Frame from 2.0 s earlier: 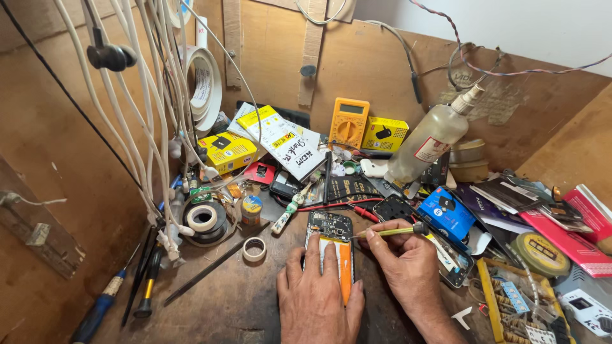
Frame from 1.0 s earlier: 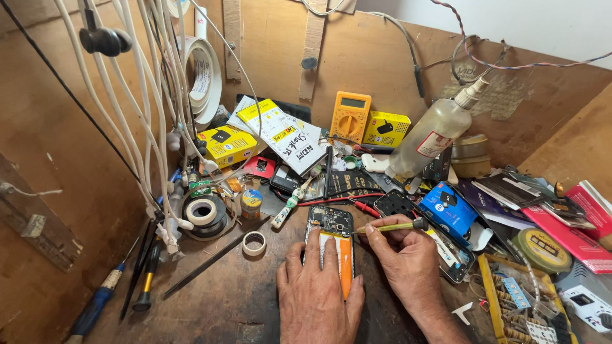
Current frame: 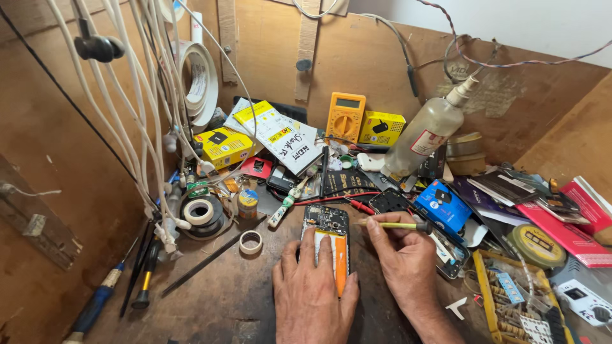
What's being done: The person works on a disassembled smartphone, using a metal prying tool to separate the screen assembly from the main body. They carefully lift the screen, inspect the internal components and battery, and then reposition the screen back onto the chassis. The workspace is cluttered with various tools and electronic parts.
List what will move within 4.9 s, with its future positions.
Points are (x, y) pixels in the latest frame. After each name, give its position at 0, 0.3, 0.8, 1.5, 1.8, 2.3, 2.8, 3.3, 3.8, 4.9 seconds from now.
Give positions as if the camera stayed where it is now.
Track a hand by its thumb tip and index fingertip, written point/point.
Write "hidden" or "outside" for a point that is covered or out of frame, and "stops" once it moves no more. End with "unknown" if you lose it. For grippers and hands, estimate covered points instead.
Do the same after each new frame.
opened smartphone with white and orange battery: (325, 256) (326, 260) (328, 262) (318, 249) (321, 237) (353, 233) (350, 236) stops
thin yellow-green screwdriver: (394, 226) (406, 214) (373, 216) (367, 221) (361, 215) hidden hidden hidden hidden hidden
left hand: (353, 281)/(323, 233) (358, 281)/(305, 223) (352, 281)/(297, 208) (340, 266)/(273, 205) (345, 258)/(280, 198) (376, 252)/(322, 194) (347, 223)/(342, 193) (342, 224)/(334, 192) (342, 223)/(335, 189) (339, 222)/(337, 198)
right hand: (372, 225)/(371, 224) (382, 222)/(392, 211) (375, 230)/(381, 228) (369, 226)/(378, 235) (369, 208)/(373, 205) (372, 220)/(364, 218) (367, 222)/(373, 216) (370, 221)/(372, 212) (371, 221)/(381, 195) (384, 216)/(391, 206)

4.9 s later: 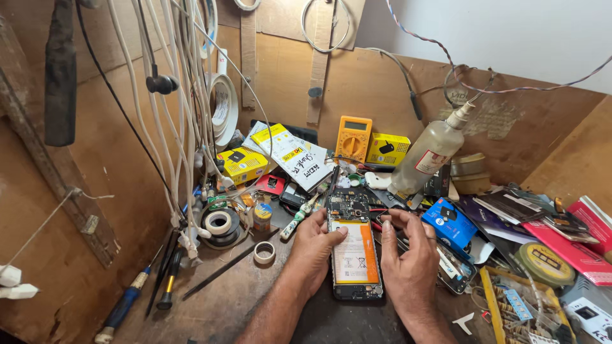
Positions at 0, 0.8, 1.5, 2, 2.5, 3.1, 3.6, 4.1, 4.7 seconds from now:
black phone frame with camera cover: (437, 255) (437, 255) (423, 247) (419, 248) (424, 241) (429, 239) (409, 241) (370, 230) (369, 232)
left hand: (346, 230)/(345, 209) (344, 230)/(342, 209) (345, 231)/(343, 211) (344, 230)/(344, 211) (345, 230)/(343, 209) (343, 229)/(343, 210) (340, 231)/(341, 211) (335, 230)/(340, 212) (326, 217)/(337, 208)
right hand: (387, 225)/(393, 216) (386, 226)/(389, 223) (428, 254)/(437, 254) (428, 268)/(436, 268) (446, 258)/(453, 254) (471, 241)/(475, 238) (447, 245)/(448, 246) (406, 235)/(404, 236) (398, 237)/(405, 247)

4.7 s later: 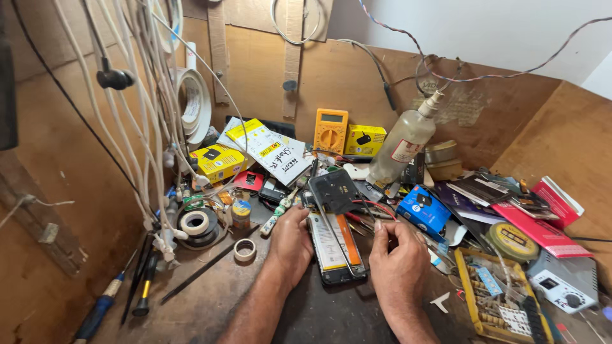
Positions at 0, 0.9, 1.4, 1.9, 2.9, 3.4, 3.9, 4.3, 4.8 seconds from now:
opened smartphone with white and orange battery: (334, 239) (306, 280) (323, 268) (328, 260) (324, 248) stops
black phone frame with camera cover: (349, 222) (379, 208) (365, 211) (363, 206) (333, 210) (329, 229) (327, 235) (326, 243) (326, 247)
left hand: (306, 210)/(318, 201) (304, 249)/(298, 238) (320, 249)/(312, 227) (336, 282)/(308, 225) (312, 226)/(305, 208) (299, 225)/(300, 212) (294, 237)/(302, 213) (302, 236)/(310, 217) (297, 242)/(307, 226)
right hand: (378, 225)/(384, 234) (406, 216)/(409, 223) (390, 217)/(393, 227) (389, 217)/(393, 225) (354, 227)/(358, 229) (348, 226)/(366, 213) (346, 206)/(355, 206) (352, 211)/(358, 214) (353, 214)/(359, 216)

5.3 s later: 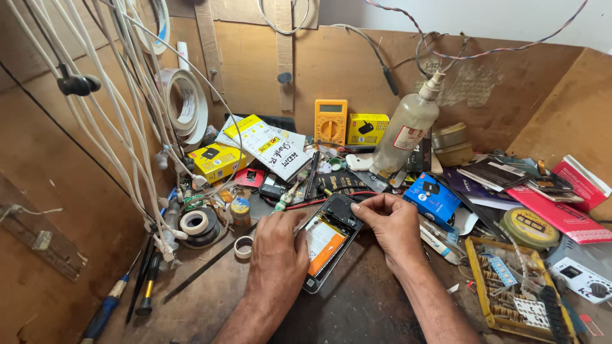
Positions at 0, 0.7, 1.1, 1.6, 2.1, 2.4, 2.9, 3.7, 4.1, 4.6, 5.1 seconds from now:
left hand: (300, 233)/(300, 216) (327, 217)/(312, 200) (325, 216)/(310, 201) (329, 220)/(315, 198) (336, 210)/(320, 190) (334, 207)/(321, 203) (333, 207)/(318, 204) (329, 204)/(315, 203) stops
right hand: (354, 207)/(359, 207) (355, 205)/(360, 205) (354, 204)/(360, 204) (354, 204)/(359, 204) (354, 204)/(358, 205) (354, 203)/(357, 204) (355, 201)/(359, 203) (356, 214)/(361, 208) (356, 214)/(359, 206) (352, 222)/(350, 214) (348, 227)/(343, 217)

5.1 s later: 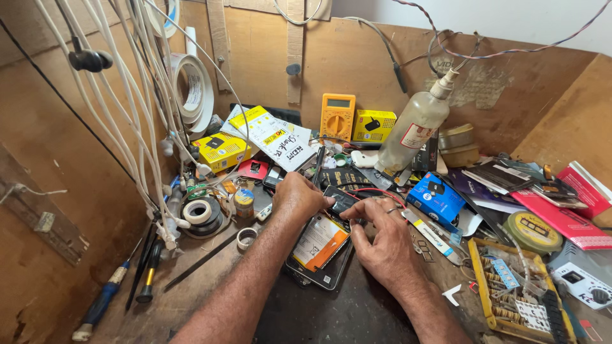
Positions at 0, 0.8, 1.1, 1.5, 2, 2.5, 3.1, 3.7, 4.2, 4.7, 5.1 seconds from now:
opened smartphone with white and orange battery: (318, 241) (318, 241) (318, 241) (318, 241) (318, 241) (318, 241) (318, 241) (317, 241) (319, 241) (320, 241) (325, 222)
black phone frame with camera cover: (324, 238) (324, 238) (324, 237) (324, 237) (326, 236) (325, 237) (326, 238) (324, 240) (330, 241) (327, 242) (327, 221)
left hand: (332, 203)/(317, 199) (332, 202)/(317, 199) (332, 204)/(318, 199) (333, 202)/(318, 199) (333, 202)/(318, 199) (332, 203)/(318, 200) (326, 197)/(313, 198) (333, 255)/(299, 223) (329, 249)/(298, 219) (320, 237)/(306, 226) (320, 218)/(320, 215)
right hand: (353, 225)/(349, 214) (348, 233)/(341, 220) (345, 235)/(339, 221) (344, 232)/(337, 220) (348, 234)/(338, 220) (366, 217)/(354, 206) (377, 217)/(365, 203) (382, 215)/(372, 205) (385, 214)/(376, 205) (388, 212)/(380, 203) (395, 203)/(393, 194)

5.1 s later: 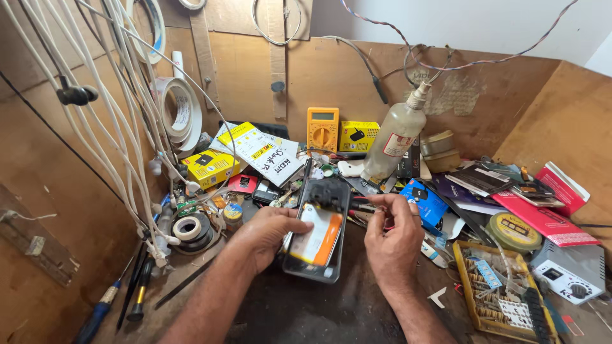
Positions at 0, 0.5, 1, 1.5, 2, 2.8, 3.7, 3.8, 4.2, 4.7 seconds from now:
opened smartphone with white and orange battery: (317, 230) (325, 209) (320, 208) (321, 210) (320, 213) (320, 214) (318, 208) (317, 207) stops
black phone frame with camera cover: (318, 229) (325, 207) (319, 205) (320, 207) (321, 210) (319, 212) (317, 206) (316, 205) stops
left hand: (310, 227)/(310, 224) (308, 191)/(322, 190) (267, 191)/(313, 185) (271, 190)/(316, 186) (270, 190)/(314, 186) (305, 202)/(315, 193) (305, 205)/(309, 191) (303, 206)/(304, 189) (302, 208)/(299, 192) (304, 208)/(299, 191)
right hand: (379, 209)/(377, 200) (367, 204)/(371, 202) (314, 235)/(345, 201) (316, 234)/(342, 207) (314, 235)/(346, 209) (316, 238)/(346, 211) (355, 205)/(348, 209) (359, 210)/(349, 214) (349, 218)/(340, 215) (357, 216)/(344, 221)

